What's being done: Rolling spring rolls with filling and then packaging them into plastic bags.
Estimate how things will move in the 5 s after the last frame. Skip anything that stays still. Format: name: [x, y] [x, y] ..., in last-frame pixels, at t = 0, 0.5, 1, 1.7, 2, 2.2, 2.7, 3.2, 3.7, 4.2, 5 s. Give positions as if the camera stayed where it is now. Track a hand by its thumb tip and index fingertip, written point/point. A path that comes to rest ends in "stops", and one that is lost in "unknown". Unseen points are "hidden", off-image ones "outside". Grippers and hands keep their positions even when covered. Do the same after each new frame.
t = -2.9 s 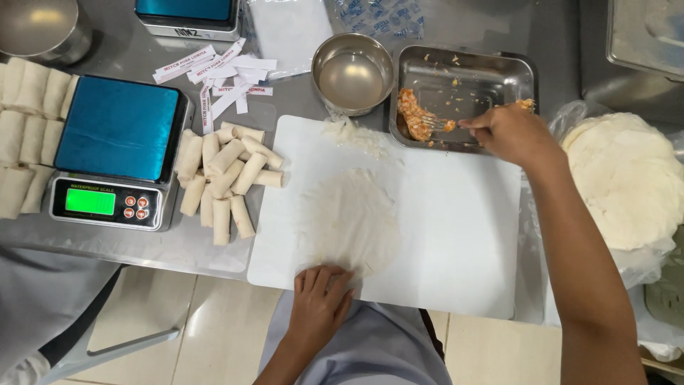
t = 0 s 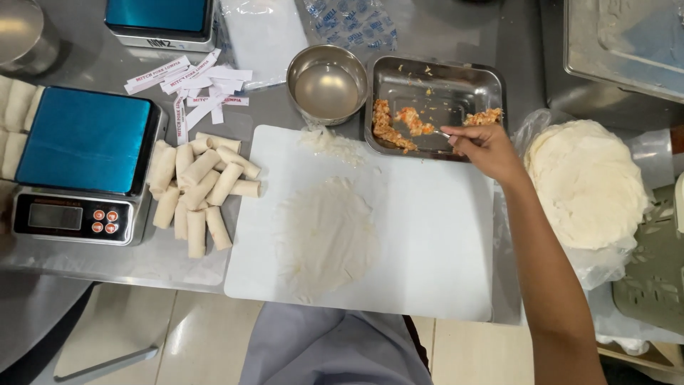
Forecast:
metal fork: [442, 133] [426, 135] [431, 133] [389, 252] [369, 262] [422, 174] [419, 131] [436, 134] [432, 136] [377, 255] [492, 146]
portion of orange filling: [413, 121] [402, 133] [402, 119] [331, 271] stops
right hand: [452, 142]/[444, 129] [428, 142]/[420, 135] [442, 139]/[434, 144] [395, 244]/[409, 250] [381, 252]/[390, 259] [431, 176]/[435, 182] [423, 126]/[438, 140] [438, 129]/[451, 141] [436, 132]/[446, 146] [383, 250]/[399, 255] [498, 142]/[525, 157]

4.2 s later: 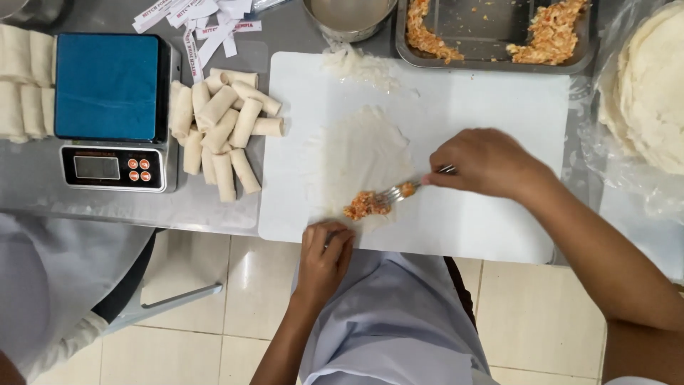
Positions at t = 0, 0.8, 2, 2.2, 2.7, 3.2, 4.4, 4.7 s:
metal fork: [417, 184] [573, 39] [613, 25] [581, 22] [592, 53] stops
spring roll wrapper / spring roll: [360, 166] [360, 166] [365, 165] [362, 161] [359, 162] [358, 167] [339, 166] [344, 158]
portion of orange filling: [367, 205] [369, 205] [369, 205] [361, 188] [360, 189] [360, 190] [337, 194] hidden
left hand: [349, 236]/[352, 237] [349, 235]/[349, 233] [344, 221]/[346, 222] [330, 186]/[329, 181] [354, 207]/[357, 187] [330, 217]/[334, 199] [320, 203]/[326, 196] [353, 195]/[357, 181]
right hand: [425, 180]/[444, 186] [581, 35]/[622, 51] [594, 56]/[604, 59] [583, 31]/[593, 29] [371, 203]/[354, 184] [396, 194]/[387, 186] [364, 190]/[353, 189] [363, 179]/[357, 158]

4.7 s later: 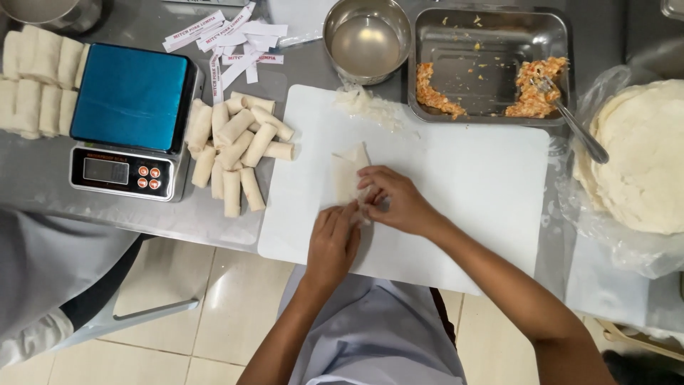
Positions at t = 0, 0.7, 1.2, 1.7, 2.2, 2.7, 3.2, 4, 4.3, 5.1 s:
spring roll wrapper / spring roll: [349, 186] [353, 183] [354, 188] [353, 188] [355, 189] [355, 184] [352, 178] [350, 169] [347, 168] [342, 154]
left hand: [354, 221]/[360, 208] [354, 222]/[360, 211] [354, 226]/[361, 210] [355, 226]/[360, 211] [357, 226]/[360, 203] [362, 229]/[359, 209] [340, 200]/[342, 198] [341, 188]/[342, 187] [340, 178]/[341, 173] [330, 160]/[333, 153]
right hand: [364, 207]/[360, 187] [362, 149]/[363, 95] [358, 189]/[354, 146] [357, 180]/[346, 142] [342, 188]/[330, 159] [360, 239]/[361, 213] [363, 205]/[361, 203] [360, 192]/[355, 190] [360, 174]/[356, 170] [356, 151]/[349, 148]

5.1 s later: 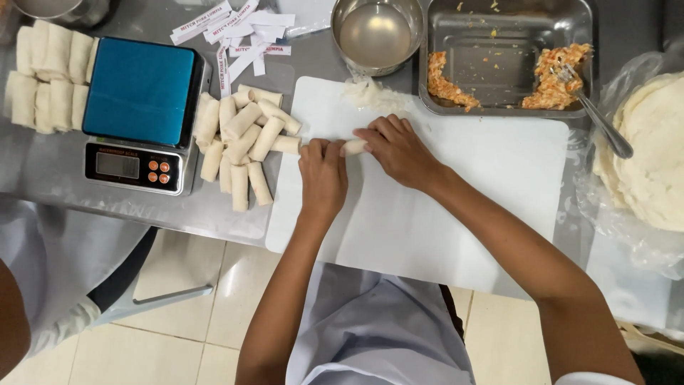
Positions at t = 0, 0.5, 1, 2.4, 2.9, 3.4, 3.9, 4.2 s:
spring roll wrapper / spring roll: [352, 148] [350, 144] [282, 232] [309, 238] [317, 241] [301, 243] [241, 269] [252, 261]
spring roll: [266, 139] [266, 139] [266, 139] [328, 222] [332, 228] [316, 237] [250, 255] [260, 247]
spring roll: [260, 183] [260, 183] [260, 183] [260, 183] [260, 183] [260, 183] [259, 183] [285, 203]
left hand: [340, 154]/[343, 147] [353, 158]/[342, 143] [260, 205]/[275, 207] [292, 221]/[308, 198] [303, 226]/[317, 201] [305, 237]/[302, 211] [220, 242]/[227, 227] [234, 228]/[247, 213]
right hand: [366, 145]/[359, 142] [358, 161]/[353, 133] [307, 203]/[294, 191] [333, 232]/[329, 203] [338, 236]/[336, 209] [312, 262]/[311, 221] [248, 208]/[244, 165] [285, 217]/[282, 193]

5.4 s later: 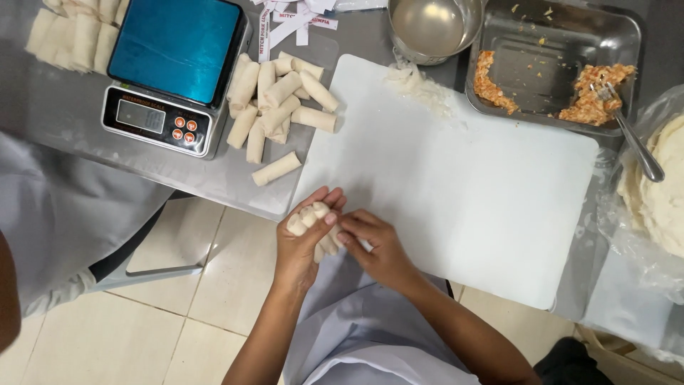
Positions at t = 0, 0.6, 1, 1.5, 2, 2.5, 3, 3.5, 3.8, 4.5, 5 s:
spring roll wrapper / spring roll: [305, 235] [226, 285] [216, 294] [283, 235] [352, 241] [391, 243] [379, 246] [388, 238] [452, 226] [457, 230] [461, 232]
spring roll: [318, 230] [238, 273] [231, 281] [299, 223] [363, 232] [392, 232] [395, 225] [395, 236] [457, 221] [475, 234] [470, 229]
spring roll: [329, 224] [243, 260] [234, 268] [311, 214] [380, 226] [411, 227] [414, 218] [410, 232] [472, 218] [488, 228] [480, 226]
spring roll: [282, 89] [282, 89] [276, 94] [320, 199] [393, 213] [419, 217] [425, 211] [420, 224] [486, 214] [491, 218] [494, 221]
clear plastic bag: hidden hidden hidden hidden hidden hidden hidden hidden hidden [664, 300] [633, 300]
left hand: [335, 216]/[325, 189] [226, 250]/[221, 237] [215, 258]/[211, 245] [299, 201]/[294, 180] [379, 212]/[372, 186] [410, 210]/[401, 189] [390, 212]/[383, 192] [402, 209]/[375, 186] [474, 277]/[440, 187] [482, 239]/[489, 198] [502, 252]/[492, 201]
right hand: [339, 234]/[330, 212] [294, 159]/[275, 157] [288, 99]/[271, 87] [328, 205]/[320, 177] [396, 228]/[396, 193] [404, 243]/[420, 195] [405, 231]/[420, 193] [391, 263]/[422, 207] [450, 242]/[484, 200] [509, 233]/[521, 210] [638, 296]/[635, 288]

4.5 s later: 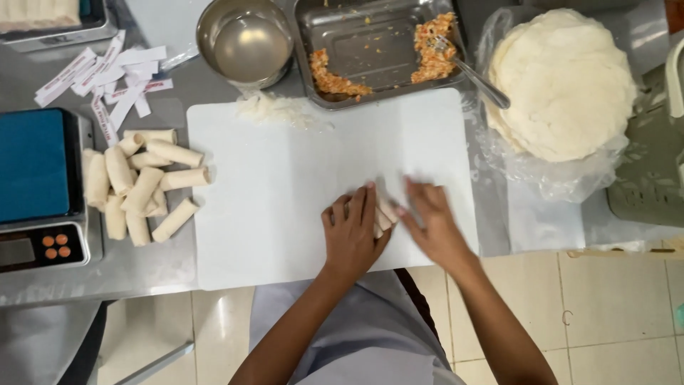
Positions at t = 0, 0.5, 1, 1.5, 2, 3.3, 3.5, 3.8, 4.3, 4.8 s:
spring roll: [381, 220] [365, 222] [365, 222] [365, 222] [365, 222] [365, 222] [365, 222] [365, 222] [365, 222] hidden
clear plastic bag: [543, 217] [535, 221] [450, 275] [388, 262] [338, 247] [315, 258] [301, 237] [304, 245] [289, 277] [364, 257]
left hand: [388, 223]/[373, 186] [398, 232]/[368, 190] [402, 263]/[380, 207] [342, 262]/[350, 248] [310, 265]/[308, 271] [336, 283]/[316, 277] [327, 282]/[320, 264] [301, 277]/[301, 276] [352, 306]/[362, 300] [395, 313]/[407, 305]
right hand: [405, 209]/[407, 183] [544, 214]/[538, 207] [480, 230]/[473, 242] [427, 210]/[422, 216] [452, 204]/[439, 186] [337, 269]/[329, 277] [337, 264]/[336, 272] [341, 259]/[343, 265] [322, 266]/[307, 234] [382, 192]/[355, 218]

